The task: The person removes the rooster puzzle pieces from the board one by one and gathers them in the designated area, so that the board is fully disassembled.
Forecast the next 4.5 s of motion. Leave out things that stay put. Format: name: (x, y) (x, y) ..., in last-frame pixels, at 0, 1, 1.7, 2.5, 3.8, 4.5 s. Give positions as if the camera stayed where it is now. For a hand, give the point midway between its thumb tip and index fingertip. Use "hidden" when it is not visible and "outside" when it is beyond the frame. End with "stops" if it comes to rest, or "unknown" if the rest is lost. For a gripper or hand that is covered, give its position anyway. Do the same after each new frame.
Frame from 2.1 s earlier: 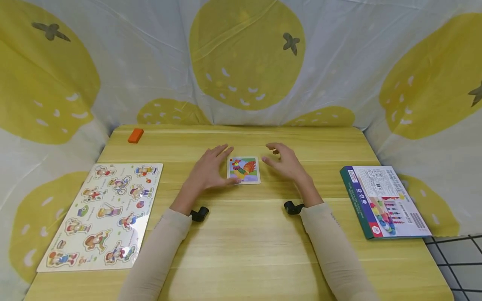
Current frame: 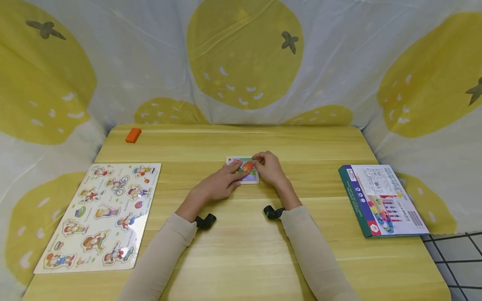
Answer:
green and red rooster tail corner puzzle piece: (251, 163) (249, 162) (266, 156) (299, 158) hidden (301, 160)
right hand: (248, 160) (246, 160) (264, 154) (297, 155) (290, 153) (261, 154)

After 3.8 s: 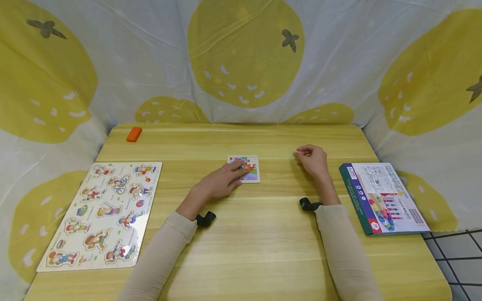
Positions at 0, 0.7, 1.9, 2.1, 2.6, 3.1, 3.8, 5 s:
light blue top edge puzzle piece: (244, 160) (244, 160) (244, 160) (244, 160) (244, 161) (244, 161) (245, 158) (288, 155)
right hand: (291, 152) (262, 153) (245, 160) (245, 160) (243, 161) (242, 160) (243, 156) (288, 152)

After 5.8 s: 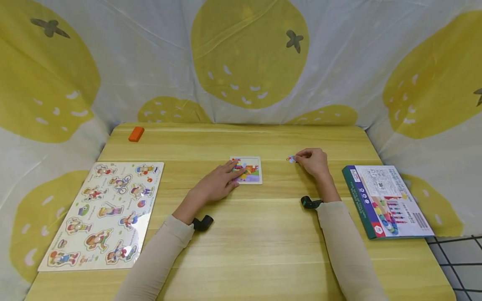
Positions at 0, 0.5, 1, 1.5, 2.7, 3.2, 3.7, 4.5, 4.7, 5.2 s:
rooster head corner puzzle piece: (236, 161) (236, 161) (236, 161) (236, 161) (236, 161) (236, 162) (236, 161) (246, 156) (254, 157) (273, 156)
right hand: (291, 156) (292, 152) (272, 154) (252, 156) (237, 163) (235, 163) (233, 163) (242, 154) (250, 154) (271, 153)

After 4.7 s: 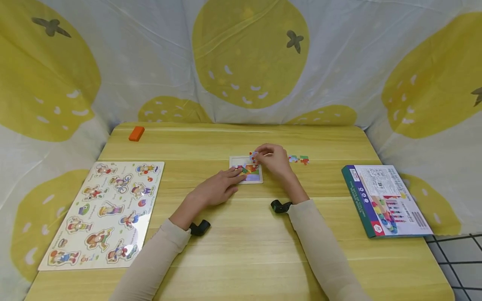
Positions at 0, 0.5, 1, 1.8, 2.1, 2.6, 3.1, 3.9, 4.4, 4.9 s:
rooster head corner puzzle piece: (255, 156) (273, 155) (280, 157) stops
right hand: (251, 154) (271, 153) (277, 154) (277, 154) (275, 155) (260, 163) (253, 165) stops

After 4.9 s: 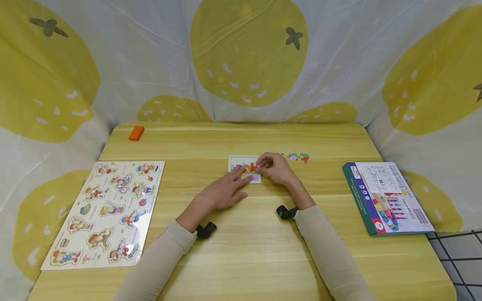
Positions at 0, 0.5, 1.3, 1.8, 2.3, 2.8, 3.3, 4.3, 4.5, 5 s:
orange and red rooster tail edge puzzle piece: (253, 166) (261, 162) (300, 162) (307, 167) stops
right hand: (252, 167) (260, 162) (301, 161) (307, 165) (306, 166) (306, 165) (290, 159) (247, 163) (246, 164) (243, 164)

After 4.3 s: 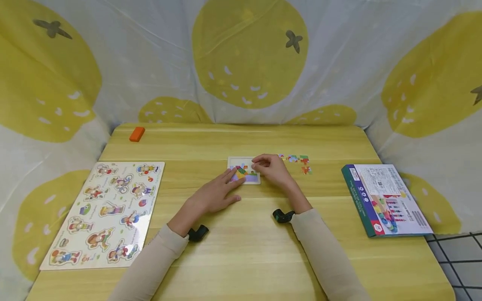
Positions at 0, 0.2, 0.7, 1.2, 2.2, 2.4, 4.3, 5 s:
multicolored rooster body puzzle piece: (243, 169) (243, 169) (243, 169) (243, 170) (243, 169) (243, 168) (294, 167) (294, 168)
right hand: (247, 165) (246, 165) (243, 166) (242, 166) (241, 167) (241, 167) (291, 166) (291, 167)

